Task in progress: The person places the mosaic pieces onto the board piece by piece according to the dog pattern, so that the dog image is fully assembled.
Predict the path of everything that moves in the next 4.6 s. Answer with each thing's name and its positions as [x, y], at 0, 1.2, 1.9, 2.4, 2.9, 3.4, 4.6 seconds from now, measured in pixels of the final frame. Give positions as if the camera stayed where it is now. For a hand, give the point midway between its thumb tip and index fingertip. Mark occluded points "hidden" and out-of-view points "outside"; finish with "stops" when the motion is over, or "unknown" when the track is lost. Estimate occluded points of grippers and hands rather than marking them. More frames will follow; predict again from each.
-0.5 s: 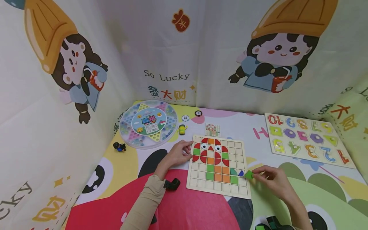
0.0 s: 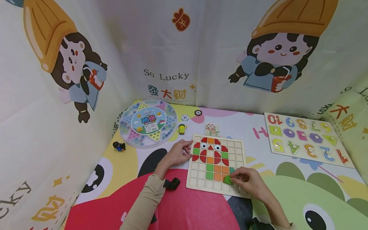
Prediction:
green square mosaic tile: [228, 180] [209, 184] stops
right hand: [230, 182] [209, 187] [222, 176] [251, 165] [256, 163] [254, 164] unknown

